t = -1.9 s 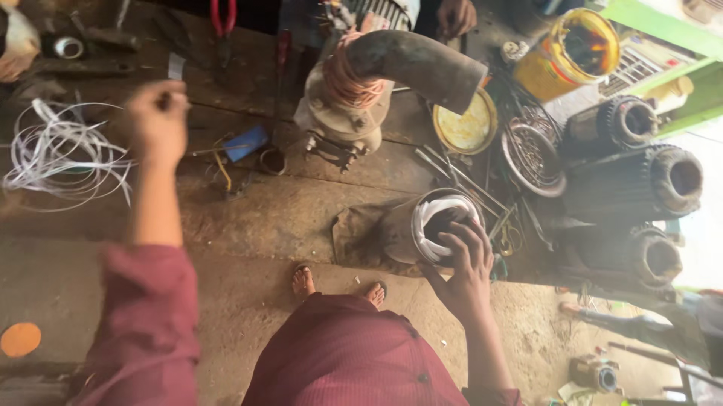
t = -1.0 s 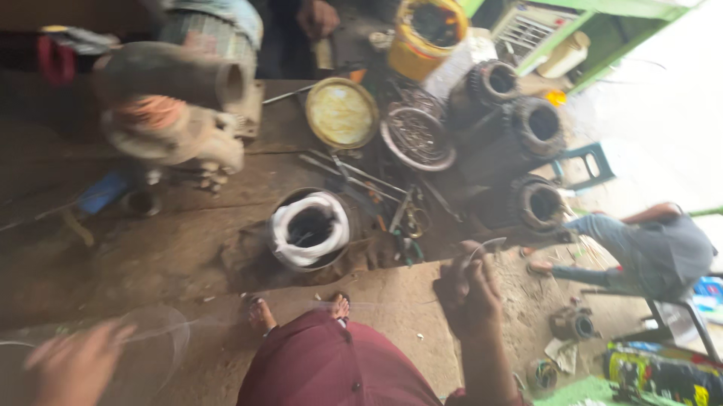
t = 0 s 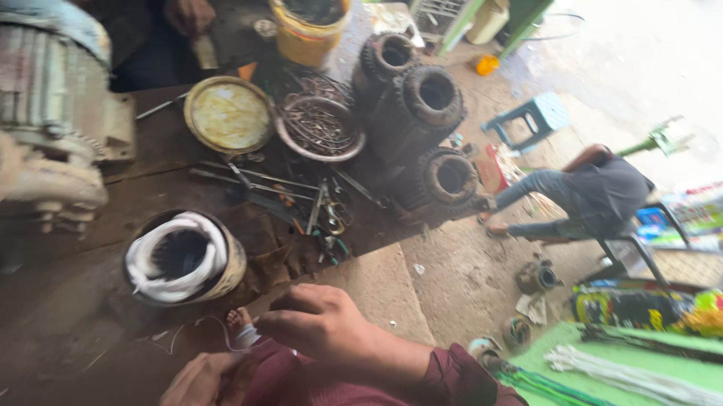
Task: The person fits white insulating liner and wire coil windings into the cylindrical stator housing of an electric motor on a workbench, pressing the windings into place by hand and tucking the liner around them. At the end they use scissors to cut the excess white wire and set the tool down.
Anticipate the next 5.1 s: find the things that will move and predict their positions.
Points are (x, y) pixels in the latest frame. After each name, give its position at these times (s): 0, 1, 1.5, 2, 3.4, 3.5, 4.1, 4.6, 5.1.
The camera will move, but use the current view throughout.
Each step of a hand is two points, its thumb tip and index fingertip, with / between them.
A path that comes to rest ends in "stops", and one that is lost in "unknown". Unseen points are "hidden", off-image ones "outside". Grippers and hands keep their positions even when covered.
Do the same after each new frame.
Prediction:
white binding string: (209, 325) (214, 267) (215, 285) (206, 293) hidden hidden hidden (123, 320) (110, 338)
left hand: (248, 360)/(239, 354) (164, 298)/(142, 272) (171, 304)/(160, 278) (171, 303)/(161, 277) (171, 340)/(174, 325) (169, 335)/(172, 321) (182, 311)/(175, 286) (165, 305)/(159, 286) (173, 304)/(172, 285)
right hand: (281, 344)/(262, 324) (206, 251)/(181, 233) (200, 246)/(173, 226) (187, 256)/(170, 241) (267, 299)/(248, 290) (246, 278)/(223, 270) (202, 266)/(194, 259) (207, 260)/(211, 263) (208, 254)/(212, 258)

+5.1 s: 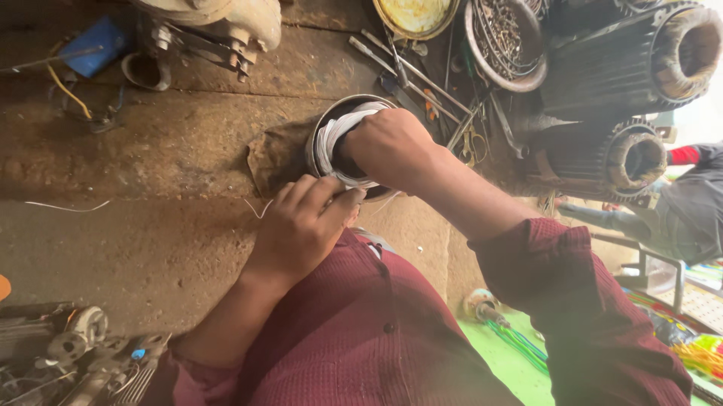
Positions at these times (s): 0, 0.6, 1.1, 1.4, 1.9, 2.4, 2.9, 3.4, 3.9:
white binding string: (260, 212) (396, 219) (382, 201) (374, 222) (385, 260) (348, 192) (346, 218) hidden hidden
left hand: (351, 211)/(357, 192) (361, 206)/(357, 188) (351, 222)/(347, 222) (381, 239)/(379, 240) (362, 226)/(370, 193) (340, 205)/(331, 194) (334, 230)/(337, 217) (330, 230)/(340, 214) (327, 227)/(338, 216)
right hand: (370, 159)/(371, 164) (368, 148)/(358, 148) (412, 170)/(405, 155) (386, 240)/(383, 221) (409, 389)/(406, 380) (487, 211)/(494, 190) (419, 165)/(411, 145) (407, 192)/(395, 156) (415, 189)/(404, 168)

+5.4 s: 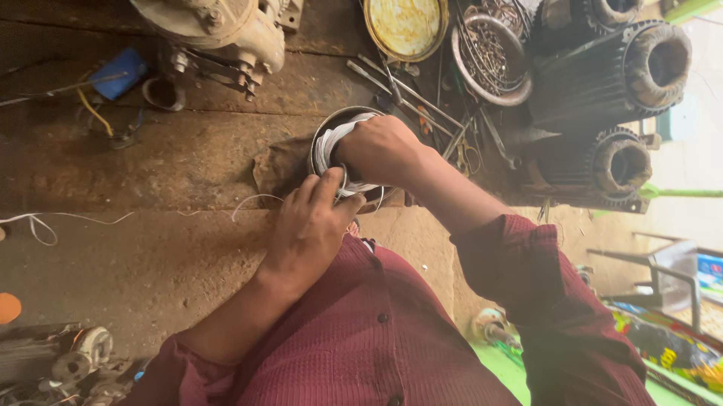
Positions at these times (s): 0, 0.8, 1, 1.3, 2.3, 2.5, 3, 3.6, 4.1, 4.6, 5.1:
white binding string: (258, 198) (372, 200) (373, 204) (366, 209) (372, 235) (395, 236) (396, 239) (382, 226) (363, 209) (353, 198) (353, 183)
left hand: (348, 211)/(356, 194) (361, 201)/(356, 192) (361, 197)/(356, 193) (345, 206)/(340, 197) (369, 125)/(348, 106) (374, 99)/(372, 97) (348, 84)/(350, 81) (356, 226)/(360, 228) (386, 263)/(379, 252) (349, 228)/(350, 214) (286, 174)/(257, 160)
right hand: (358, 167)/(360, 167) (351, 162)/(349, 155) (350, 161)/(349, 155) (402, 174)/(405, 168) (382, 353)/(382, 334) (454, 318)/(436, 318) (481, 316)/(470, 334) (443, 281)/(434, 300) (376, 230)/(367, 225) (360, 226)/(359, 214) (437, 177)/(428, 179)

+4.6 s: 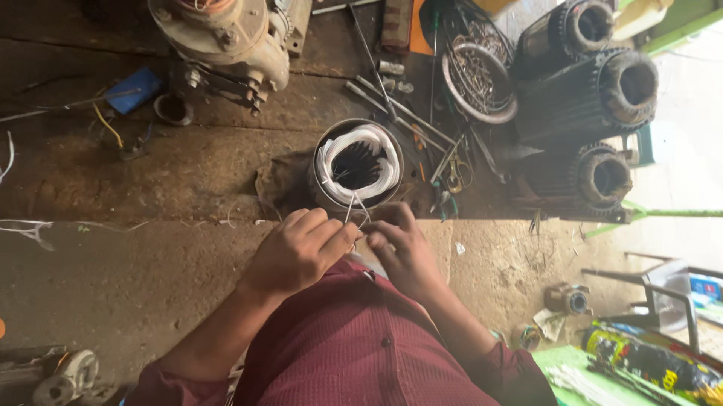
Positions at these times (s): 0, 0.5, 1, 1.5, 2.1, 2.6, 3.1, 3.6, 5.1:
cylindrical stator housing with white windings: (357, 165) (357, 165) (357, 165) (357, 165) (357, 165) (357, 165) (357, 165) (357, 165) (349, 152)
white binding string: (357, 212) (353, 196) (348, 200) (368, 195) (344, 214) (364, 221) (374, 239) (273, 300) (231, 224)
brass-handled scissors: (458, 168) (458, 168) (458, 168) (461, 165) (463, 193) (436, 216) (392, 194) (457, 169) (457, 171)
left hand: (353, 241)/(355, 227) (292, 189)/(264, 176) (344, 224)/(328, 183) (365, 208)/(365, 195) (341, 230)/(334, 236) (359, 234)/(355, 232) (368, 254)/(362, 249) (324, 266)/(322, 269) (355, 182)/(357, 178)
right hand: (364, 240)/(362, 229) (437, 192)/(428, 195) (457, 190)/(464, 178) (468, 188)/(476, 181) (462, 206)/(463, 207) (445, 246)/(460, 223) (418, 213)/(424, 202) (467, 190)/(476, 188) (397, 193)/(377, 166)

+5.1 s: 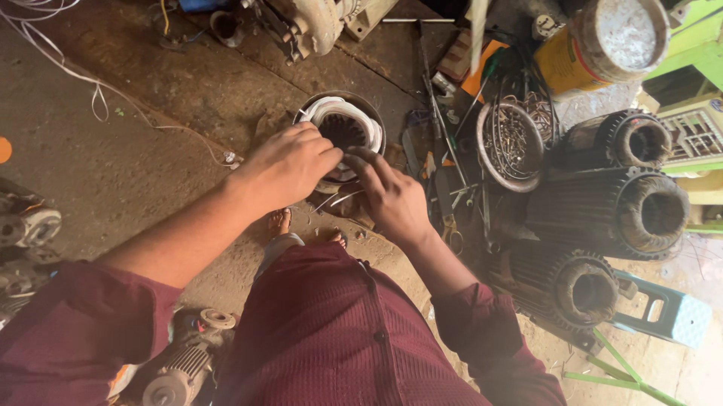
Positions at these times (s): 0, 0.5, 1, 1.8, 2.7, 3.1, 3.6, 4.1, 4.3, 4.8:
cylindrical stator housing with white windings: (340, 138) (341, 137) (339, 136) (339, 162) (331, 146) stops
white binding string: (186, 132) (186, 132) (342, 187) hidden (261, 140) (274, 144) (248, 115) (215, 112) (202, 111) (215, 150)
left hand: (324, 161)/(329, 160) (340, 171)/(334, 162) (335, 169)/(335, 164) (352, 180)/(357, 160) (263, 144)/(260, 145) (280, 163)/(276, 152) (277, 161)/(273, 146) (274, 164)/(271, 150) (284, 180)/(283, 159) (307, 194)/(309, 174)
right hand: (361, 195)/(349, 155) (359, 191)/(356, 161) (367, 173)/(358, 144) (353, 223)/(351, 191) (358, 126)/(342, 105) (346, 145)/(335, 115) (350, 169)/(338, 146) (351, 176)/(345, 174) (356, 177)/(354, 180) (351, 165)/(350, 162)

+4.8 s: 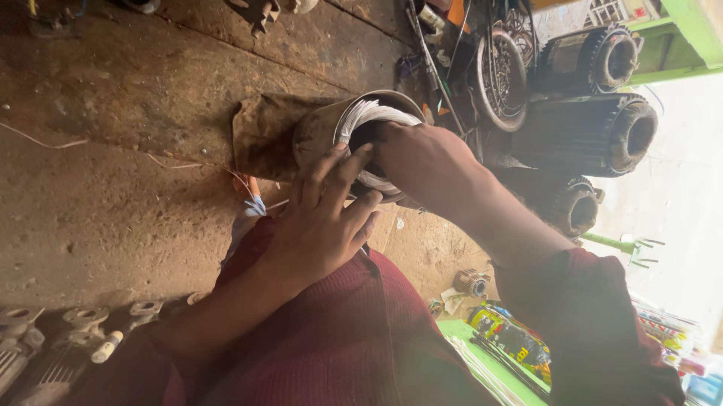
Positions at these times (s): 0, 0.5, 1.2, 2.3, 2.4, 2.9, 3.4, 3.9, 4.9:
white binding string: (254, 197) (257, 202) (255, 198) (405, 219) (414, 209) (436, 208) (427, 220) (419, 205) (368, 198)
left hand: (373, 215)/(371, 194) (368, 214)/(368, 192) (366, 213)/(365, 190) (401, 228)/(397, 213) (400, 234)/(388, 205) (382, 229)/(383, 189) (380, 210)/(382, 198) (391, 208)/(379, 199) (367, 222)/(375, 214)
right hand: (396, 162)/(390, 156) (393, 159)/(384, 150) (389, 158)/(376, 153) (396, 219)/(394, 202) (399, 212)/(397, 200) (436, 231)/(436, 233) (489, 212)/(480, 204) (465, 177)/(463, 161) (412, 155)/(391, 122)

